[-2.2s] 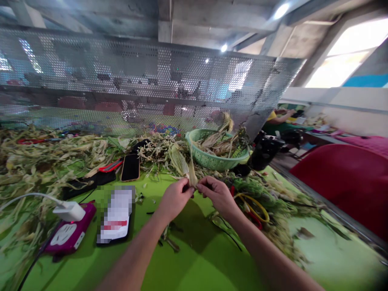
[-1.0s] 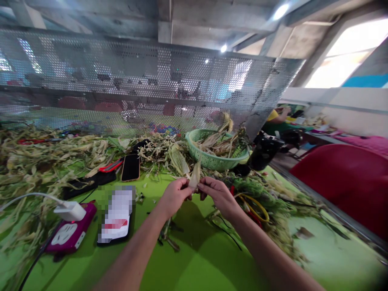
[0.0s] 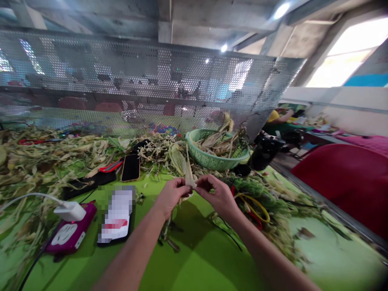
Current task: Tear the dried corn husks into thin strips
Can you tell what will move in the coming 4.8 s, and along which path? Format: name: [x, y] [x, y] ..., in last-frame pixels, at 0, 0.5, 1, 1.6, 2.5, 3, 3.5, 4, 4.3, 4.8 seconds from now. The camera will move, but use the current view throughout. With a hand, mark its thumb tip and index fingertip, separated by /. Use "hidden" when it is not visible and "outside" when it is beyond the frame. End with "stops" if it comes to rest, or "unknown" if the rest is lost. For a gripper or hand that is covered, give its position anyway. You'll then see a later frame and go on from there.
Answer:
pale dried corn husk: [189, 177] [190, 177] [193, 176] [188, 178] [193, 178] [198, 177] [192, 173] [175, 190] stops
left hand: [196, 187]/[193, 187] [194, 186]/[191, 188] [197, 186]/[198, 189] [194, 185]/[190, 185] [198, 188]/[196, 191] [197, 182]/[193, 181] [192, 177]/[188, 177] [175, 195]/[170, 193] [173, 197]/[170, 193] [171, 197]/[168, 193]
right hand: [196, 187]/[198, 186] [197, 186]/[197, 187] [198, 185]/[200, 181] [198, 185]/[196, 182] [197, 185]/[198, 182] [197, 183]/[201, 188] [201, 179]/[200, 183] [257, 214]/[254, 211] [248, 204]/[235, 197] [244, 205]/[234, 200]

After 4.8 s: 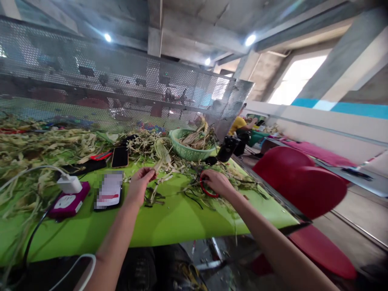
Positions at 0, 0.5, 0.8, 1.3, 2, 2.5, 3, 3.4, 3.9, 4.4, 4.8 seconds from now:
pale dried corn husk: [158, 167] [156, 167] [156, 167] [157, 168] [157, 163] [158, 166] [158, 168] [155, 172] [155, 171] [161, 175] [165, 176]
scissors with red and yellow handles: [206, 186] [206, 186] [205, 184] [212, 179] [186, 189] [181, 188] [183, 190] [189, 185] [192, 178] [205, 185] [205, 185]
left hand: [155, 171]/[153, 170] [154, 170]/[152, 170] [154, 170]/[152, 170] [155, 171]/[153, 171] [154, 169]/[152, 171] [156, 170]/[154, 173] [157, 170]/[154, 173] [156, 170]/[155, 172] [155, 170]/[154, 171] [162, 173]/[160, 174] [158, 172]/[158, 178]
right hand: [208, 181]/[202, 178] [238, 167]/[236, 159] [213, 188]/[207, 179] [211, 184]/[206, 173] [180, 195]/[175, 180] [171, 191]/[168, 181] [172, 191]/[172, 183] [181, 187]/[181, 179] [181, 176]/[178, 174] [165, 175]/[164, 175] [172, 171]/[172, 174]

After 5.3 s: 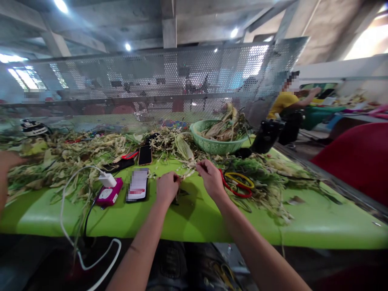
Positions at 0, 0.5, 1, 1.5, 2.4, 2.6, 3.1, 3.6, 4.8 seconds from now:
left hand: [179, 178]/[179, 180] [178, 175]/[177, 176] [187, 172]/[184, 169] [189, 176]/[188, 175] [186, 173]/[189, 172] [185, 173]/[187, 173] [185, 174]/[187, 176] [184, 174]/[185, 177] [187, 176]/[187, 177]
right hand: [196, 166]/[197, 169] [192, 168]/[194, 171] [196, 165]/[195, 166] [189, 172]/[190, 174] [190, 169]/[191, 172] [189, 171]/[190, 174] [189, 174]/[190, 177] [188, 172]/[189, 173] [191, 169]/[191, 171]

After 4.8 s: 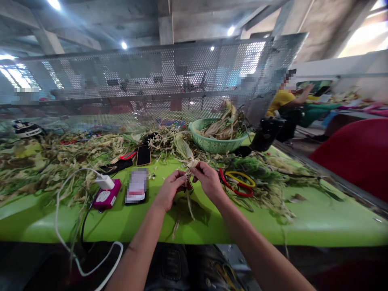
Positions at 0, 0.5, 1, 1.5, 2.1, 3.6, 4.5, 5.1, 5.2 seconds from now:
pale dried corn husk: [190, 169] [191, 169] [189, 171] [189, 171] [185, 171] [179, 170] [170, 163] [109, 153] [115, 154]
left hand: [187, 176]/[187, 177] [189, 176]/[190, 177] [188, 179]/[185, 179] [191, 179]/[190, 179] [187, 175]/[185, 176] [179, 170]/[177, 169] [169, 164]/[167, 163] [112, 157]/[111, 158] [119, 158]/[118, 158]
right hand: [191, 168]/[192, 171] [191, 169]/[192, 173] [188, 171]/[191, 175] [189, 172]/[193, 176] [186, 173]/[186, 169] [183, 176]/[184, 174] [183, 177]/[183, 182] [206, 163]/[210, 153] [204, 177]/[205, 162]

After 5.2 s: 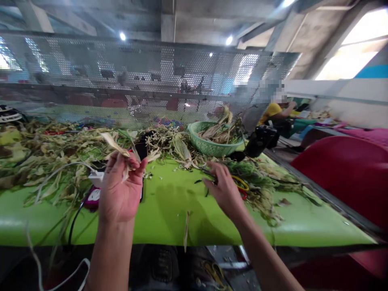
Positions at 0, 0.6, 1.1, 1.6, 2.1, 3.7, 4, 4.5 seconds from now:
pale dried corn husk: [120, 150] [187, 177] [200, 178] [207, 182] [195, 172] [178, 165] [165, 163] [166, 162]
scissors with red and yellow handles: [240, 185] [221, 179] [235, 187] [232, 187] [234, 175] [271, 188] [297, 197] [321, 202]
left hand: [123, 155]/[123, 155] [186, 180]/[185, 180] [201, 181]/[200, 181] [206, 184]/[205, 184] [194, 178]/[193, 176] [178, 169]/[177, 169] [168, 166]/[166, 167] [169, 166]/[167, 167]
right hand: [205, 179]/[206, 164] [218, 186]/[219, 186] [226, 176]/[227, 175] [229, 180]/[224, 177] [245, 179]/[240, 173] [289, 197]/[282, 189] [319, 206]/[312, 201] [344, 215]/[338, 207]

